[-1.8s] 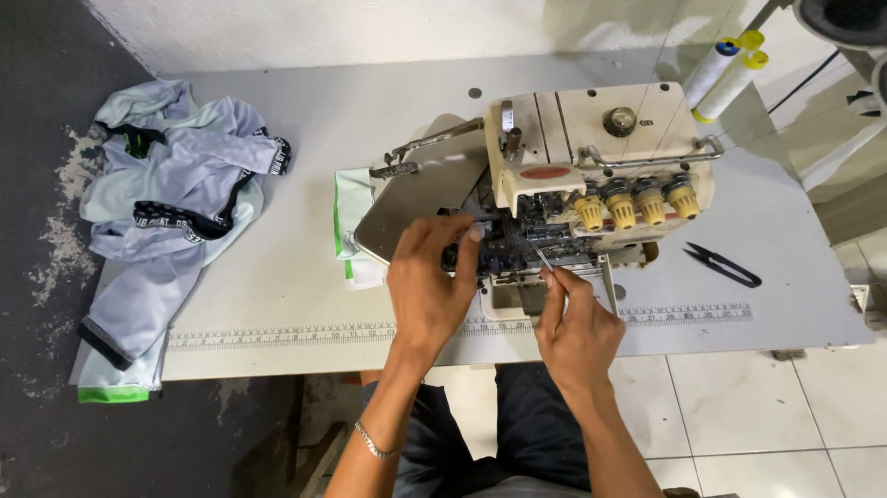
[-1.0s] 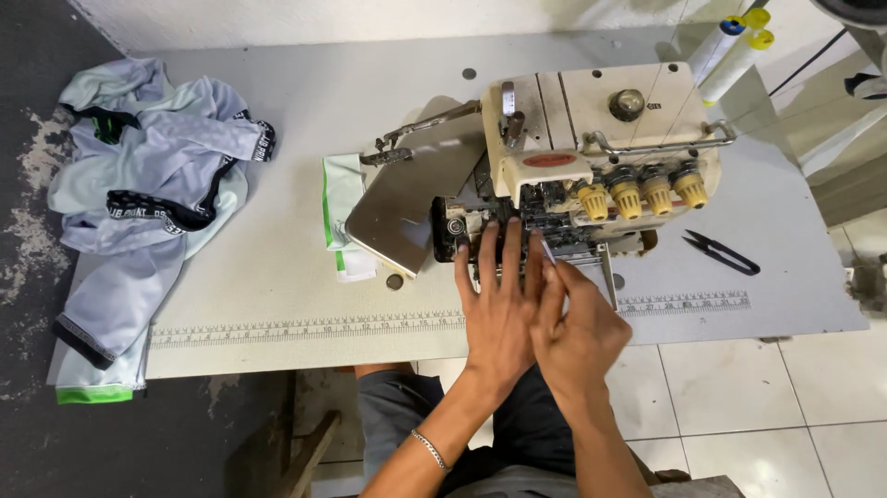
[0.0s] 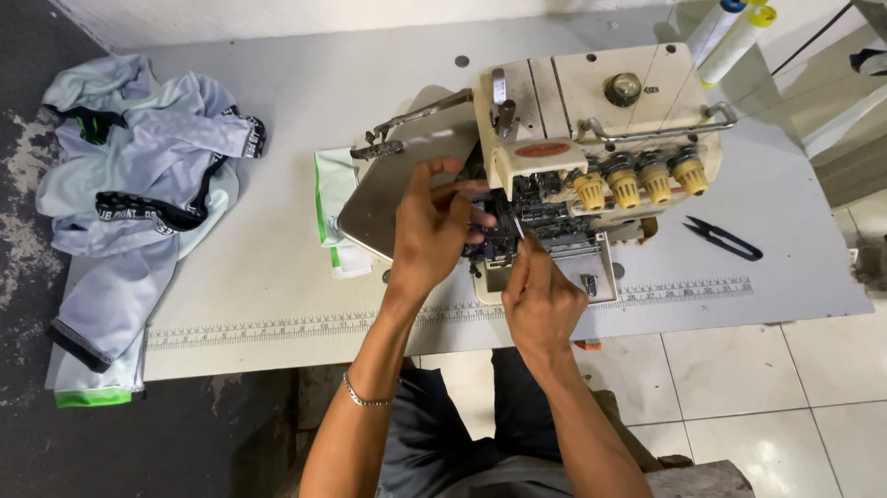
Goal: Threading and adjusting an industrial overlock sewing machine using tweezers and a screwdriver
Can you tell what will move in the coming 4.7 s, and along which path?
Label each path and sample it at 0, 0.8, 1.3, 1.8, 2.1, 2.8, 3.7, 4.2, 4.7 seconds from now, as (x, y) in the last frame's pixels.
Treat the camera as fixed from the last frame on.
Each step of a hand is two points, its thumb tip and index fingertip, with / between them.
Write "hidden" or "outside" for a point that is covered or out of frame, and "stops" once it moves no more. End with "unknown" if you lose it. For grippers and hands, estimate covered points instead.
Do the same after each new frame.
left hand: (461, 203)/(459, 171) (482, 202)/(485, 171) (481, 203)/(486, 170) (479, 205)/(485, 172) (482, 205)/(485, 169) (486, 204)/(486, 165) (489, 202)/(486, 159) stops

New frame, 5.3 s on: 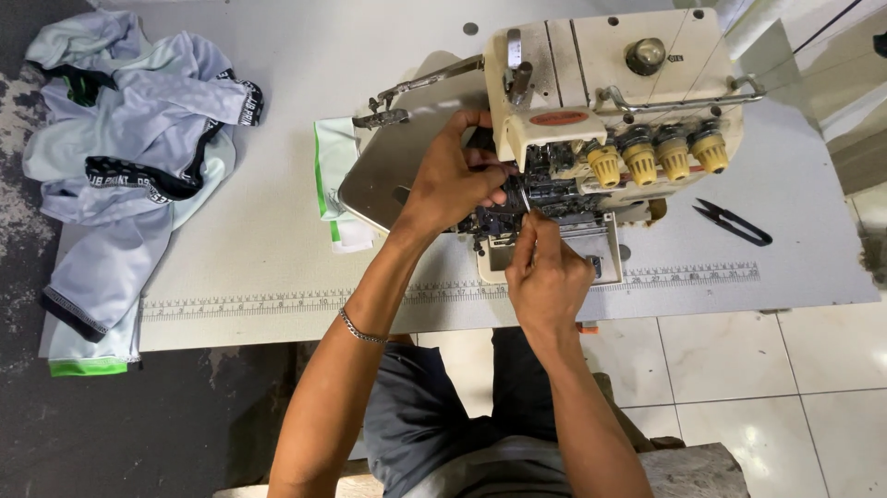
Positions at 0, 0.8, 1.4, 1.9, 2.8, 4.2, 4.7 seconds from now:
metal tweezers: (527, 205) (529, 208) (546, 235) (580, 258) (571, 259) (737, 219) (553, 288)
black thread snips: (735, 221) (735, 221) (735, 221) (735, 221) (735, 221) (716, 225) (538, 283)
left hand: (498, 176)/(498, 127) (506, 174)/(494, 129) (491, 175)/(474, 129) (505, 177)/(487, 131) (456, 177)/(436, 146) (532, 315)/(532, 246) (516, 325)/(523, 248)
right hand: (532, 223)/(526, 225) (533, 221)/(536, 220) (543, 245)/(554, 236) (570, 254)/(582, 250) (564, 266)/(574, 255) (710, 233)/(736, 231) (554, 272)/(527, 265)

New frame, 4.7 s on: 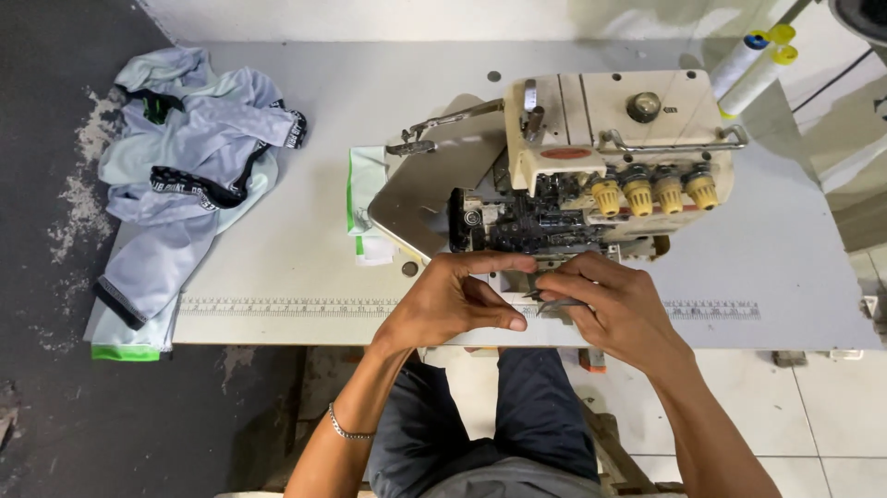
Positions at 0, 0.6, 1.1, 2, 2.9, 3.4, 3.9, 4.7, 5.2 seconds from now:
metal tweezers: (560, 303) (555, 316) (702, 274) (545, 265) (546, 256) (535, 261) (538, 260) (585, 244) (534, 229)
black thread snips: (546, 292) (551, 280) (624, 275) (728, 267) stops
left hand: (525, 331)/(534, 264) (529, 330)/(540, 264) (508, 261)/(517, 252) (527, 260)/(525, 245) (501, 243)/(498, 230) (507, 232)/(515, 239) (497, 228)/(510, 237) (531, 245)/(529, 209) (508, 286)/(525, 261)
right hand: (562, 288)/(538, 280) (552, 289)/(523, 288) (726, 283)/(710, 259) (558, 279)/(551, 269) (571, 268)/(564, 263) (553, 275)/(555, 263) (561, 271)/(557, 263) (592, 263)/(590, 260) (545, 247)/(545, 244)

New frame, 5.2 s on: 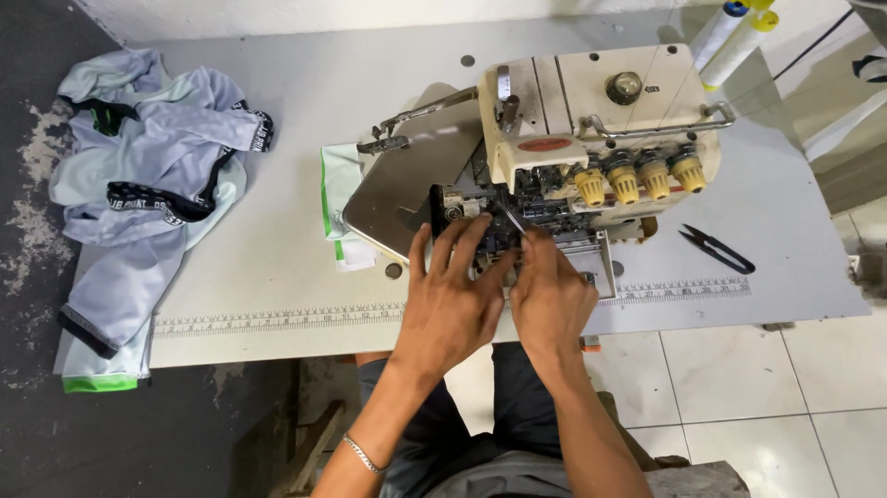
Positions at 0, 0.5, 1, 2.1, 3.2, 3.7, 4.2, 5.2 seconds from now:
left hand: (492, 287)/(509, 259) (444, 204)/(447, 191) (482, 198)/(483, 176) (491, 197)/(492, 173) (488, 198)/(488, 173) (490, 199)/(489, 170) stops

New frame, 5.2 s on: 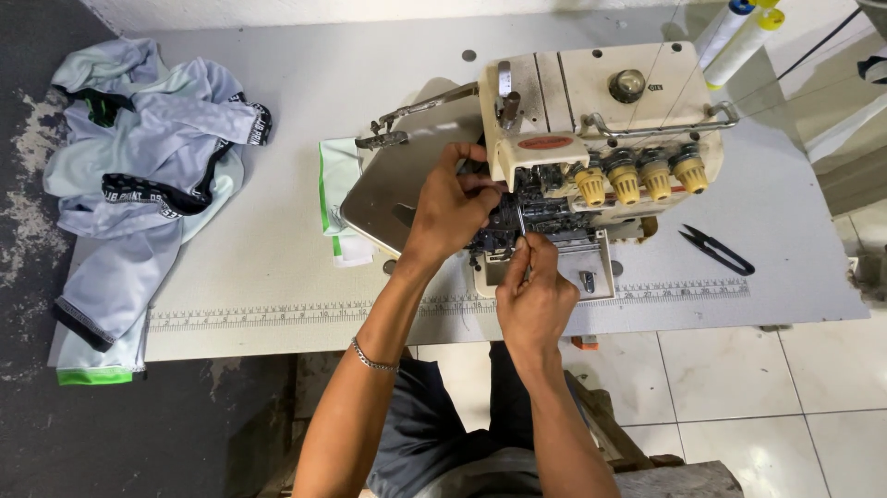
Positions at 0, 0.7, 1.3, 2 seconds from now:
metal tweezers: (523, 225) (522, 225) (527, 241) (573, 245)
left hand: (490, 194)/(489, 160) (502, 194)/(491, 161) (484, 203)/(469, 164) (428, 191)/(438, 176)
right hand: (527, 245)/(523, 243) (527, 245)/(525, 243) (528, 259)/(536, 250) (570, 261)/(576, 258)

